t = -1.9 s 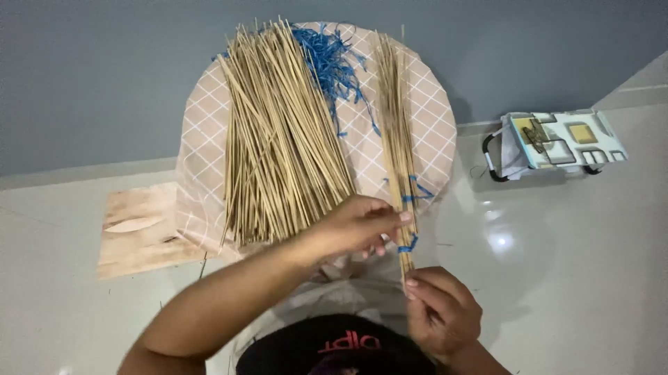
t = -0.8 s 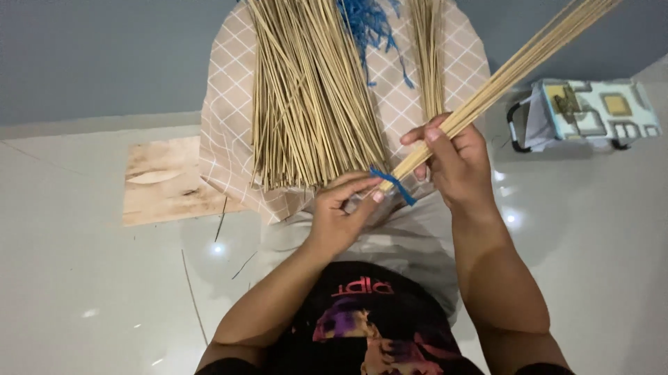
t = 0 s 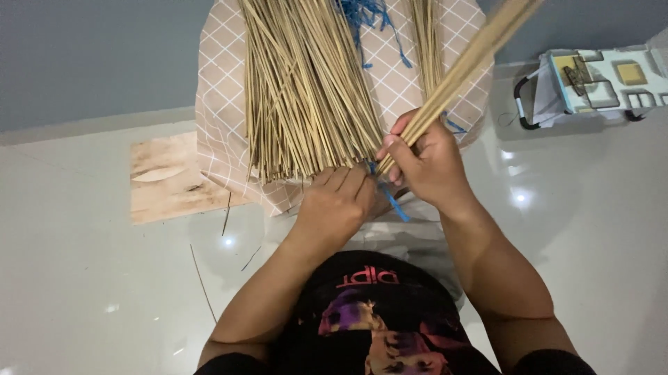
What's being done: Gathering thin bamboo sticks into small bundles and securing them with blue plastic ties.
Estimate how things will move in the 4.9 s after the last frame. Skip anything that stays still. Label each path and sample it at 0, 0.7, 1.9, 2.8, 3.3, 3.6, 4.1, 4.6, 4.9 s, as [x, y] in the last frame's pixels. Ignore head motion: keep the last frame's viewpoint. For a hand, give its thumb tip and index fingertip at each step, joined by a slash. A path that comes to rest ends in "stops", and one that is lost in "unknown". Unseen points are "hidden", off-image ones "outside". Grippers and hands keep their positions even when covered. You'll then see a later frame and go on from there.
bundle of bamboo sticks: [459, 79] [499, 142] [346, 37] hidden hidden hidden hidden hidden hidden
bundle of bamboo sticks: [427, 47] [427, 47] [427, 47] [427, 47] [427, 47] [427, 47] [437, 51] outside [391, 39]
blue plastic tie: [384, 187] [362, 184] [316, 187] [377, 106] hidden hidden hidden hidden hidden
blue plastic tie: [437, 134] [437, 134] [437, 134] [437, 134] [437, 134] [437, 134] [457, 132] [458, 135] [444, 110]
left hand: [369, 178]/[366, 183] [338, 174]/[341, 176] [298, 203]/[308, 197] [366, 211]/[375, 192] [332, 216]/[335, 225] [334, 218]/[337, 231] [344, 208]/[347, 212] [369, 250]/[373, 240] [372, 253]/[379, 241]
right hand: [391, 137]/[396, 129] [433, 162]/[430, 152] [381, 107]/[391, 103] [394, 93]/[387, 89] outside [445, 159]/[461, 163] [463, 156]/[461, 163] [455, 170]/[456, 165] [453, 137]/[460, 128]

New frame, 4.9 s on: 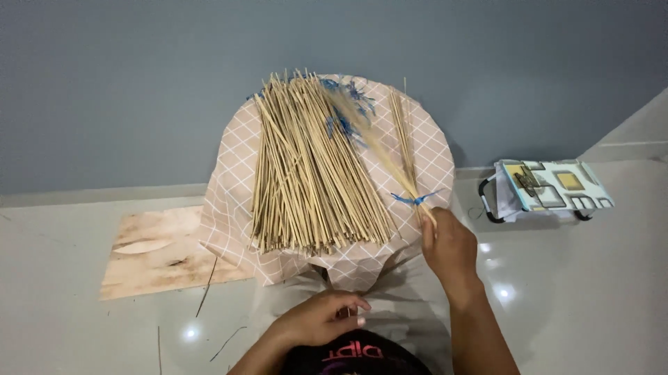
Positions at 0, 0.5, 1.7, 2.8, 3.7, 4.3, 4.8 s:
bundle of bamboo sticks: [378, 149] [412, 115] [369, 157] [394, 163] [368, 170] [365, 170] [383, 176]
blue plastic tie: [419, 200] [449, 190] [374, 229] [390, 245] [385, 248] [385, 250] [378, 260]
left hand: [360, 323]/[366, 312] [361, 331]/[366, 322] [367, 235]/[363, 217] [378, 251]/[375, 247] [374, 247]/[370, 242] [371, 247]/[370, 243] [365, 252]/[364, 252]
right hand: [427, 221]/[431, 215] [457, 211]/[456, 200] [371, 254]/[378, 231] [371, 268]/[379, 241] [376, 270]/[375, 250] [375, 270]/[380, 243] [378, 280]/[388, 244]

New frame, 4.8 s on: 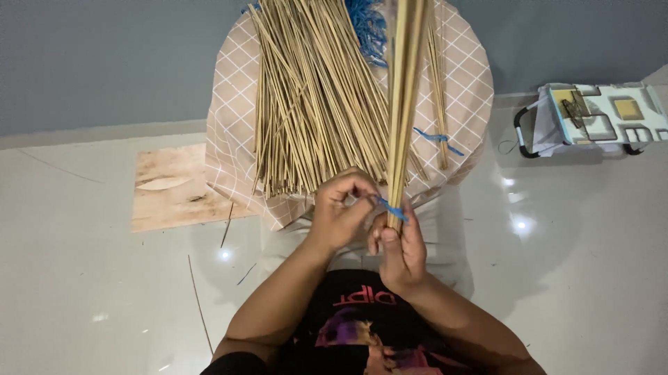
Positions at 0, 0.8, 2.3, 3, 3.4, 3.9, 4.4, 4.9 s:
bundle of bamboo sticks: [403, 109] [231, 132] [366, 87] [363, 59] [366, 77] hidden hidden hidden
bundle of bamboo sticks: [437, 83] [437, 83] [437, 83] [437, 83] [437, 83] [437, 83] [463, 60] [464, 82]
blue plastic tie: [391, 209] [324, 214] [390, 181] [251, 267] [330, 210] [391, 68] outside hidden
blue plastic tie: [439, 138] [439, 138] [439, 138] [439, 138] [439, 138] [439, 138] [467, 145] [474, 152]
left hand: [377, 200]/[376, 200] [311, 190]/[344, 171] [388, 202]/[377, 176] [250, 237]/[243, 231] [327, 205]/[324, 196] [396, 49]/[392, 50] [366, 2]/outside outside
right hand: [391, 230]/[404, 191] [364, 262]/[326, 253] [402, 216]/[385, 192] [411, 153]/[415, 117] [395, 159]/[397, 134] [461, 142]/[465, 129] [462, 166]/[466, 151] [469, 183]/[476, 162]

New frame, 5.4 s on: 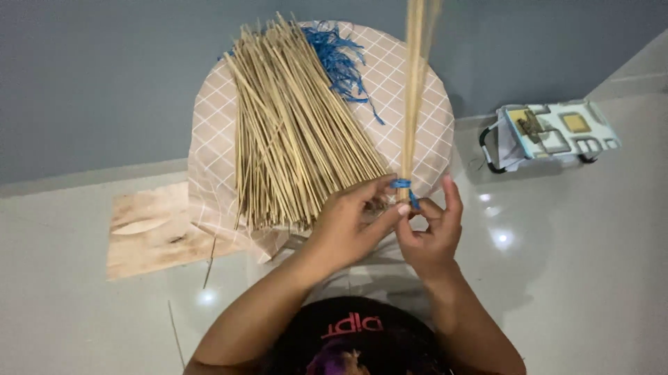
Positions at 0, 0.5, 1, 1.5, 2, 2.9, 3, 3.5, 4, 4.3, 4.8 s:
bundle of bamboo sticks: [413, 99] [378, 112] [391, 112] [374, 117] [353, 132] [319, 144] [293, 150] [240, 156] [231, 172] [382, 118] [353, 134]
blue plastic tie: [403, 185] [370, 197] [372, 203] [367, 215] [369, 226] [358, 237] [354, 246] [333, 270] [359, 305] [382, 234] [375, 250]
left hand: [402, 217]/[397, 179] [375, 208]/[375, 199] [369, 213]/[364, 199] [361, 220]/[359, 214] [362, 221]/[354, 219] [353, 198]/[373, 228] [342, 232]/[361, 216] [325, 233]/[336, 243] [386, 265]/[390, 263] [376, 254]/[375, 214] [371, 243]/[371, 232]
right hand: [404, 207]/[455, 178] [360, 232]/[419, 176] [378, 216]/[366, 221] [371, 224]/[355, 227] [371, 232]/[364, 236] [372, 262]/[357, 275] [370, 277]/[361, 288] [357, 291]/[352, 303] [358, 298]/[351, 314] [387, 232]/[372, 231] [375, 239]/[368, 251]

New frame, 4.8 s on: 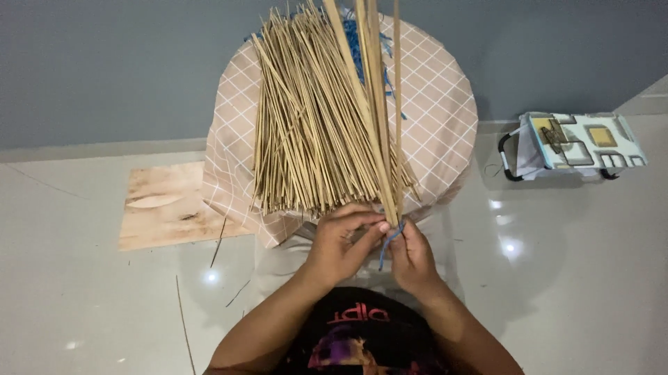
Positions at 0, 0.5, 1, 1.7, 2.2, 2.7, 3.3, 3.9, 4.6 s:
bundle of bamboo sticks: [379, 120] [478, 96] [352, 90] [339, 104] hidden hidden hidden hidden hidden
blue plastic tie: [392, 236] [207, 213] [197, 215] [268, 220] [372, 246] [374, 249] [421, 67] [401, 52] [401, 52]
left hand: [389, 230]/[389, 218] [233, 188]/[237, 187] [201, 206]/[198, 200] [272, 200]/[273, 199] [347, 244]/[357, 243] [357, 262]/[363, 255] [309, 248]/[312, 244] [307, 250]/[307, 249] [310, 254]/[311, 250]
right hand: [391, 227]/[383, 238] [439, 211]/[424, 221] [404, 160]/[403, 152] [394, 175]/[386, 171] [386, 238]/[358, 203] [384, 259]/[372, 246] [427, 71]/[423, 83] [414, 107]/[416, 113] [385, 179]/[386, 186]

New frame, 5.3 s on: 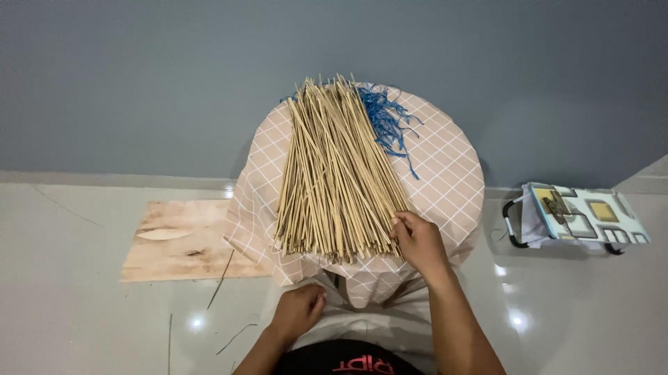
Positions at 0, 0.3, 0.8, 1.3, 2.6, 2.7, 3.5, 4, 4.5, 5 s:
thin bamboo stick: [380, 156] [383, 122] [307, 152] [295, 138] [311, 144] [300, 136] [272, 133] [283, 134] [232, 179] [227, 137]
thin bamboo stick: hidden hidden hidden hidden [355, 141] [343, 125] [287, 125] [300, 127] [274, 131] [247, 136]
thin bamboo stick: hidden hidden hidden hidden hidden hidden hidden [351, 160] [247, 176] [261, 132]
left hand: [322, 299]/[323, 296] [344, 304]/[344, 302] [320, 250]/[337, 252] [313, 250]/[326, 248] [317, 255]/[331, 264] [317, 255]/[334, 252] [310, 253]/[329, 251] [310, 254]/[326, 257] [311, 249]/[326, 255] [304, 247]/[318, 264]
right hand: [396, 223]/[391, 220] [415, 227]/[411, 222] [400, 223]/[395, 221] [392, 229]/[392, 221] [408, 219]/[406, 199] [395, 233]/[391, 213] [382, 223]/[380, 215] [384, 222]/[381, 220] [344, 264]/[340, 262] [373, 223]/[371, 223]

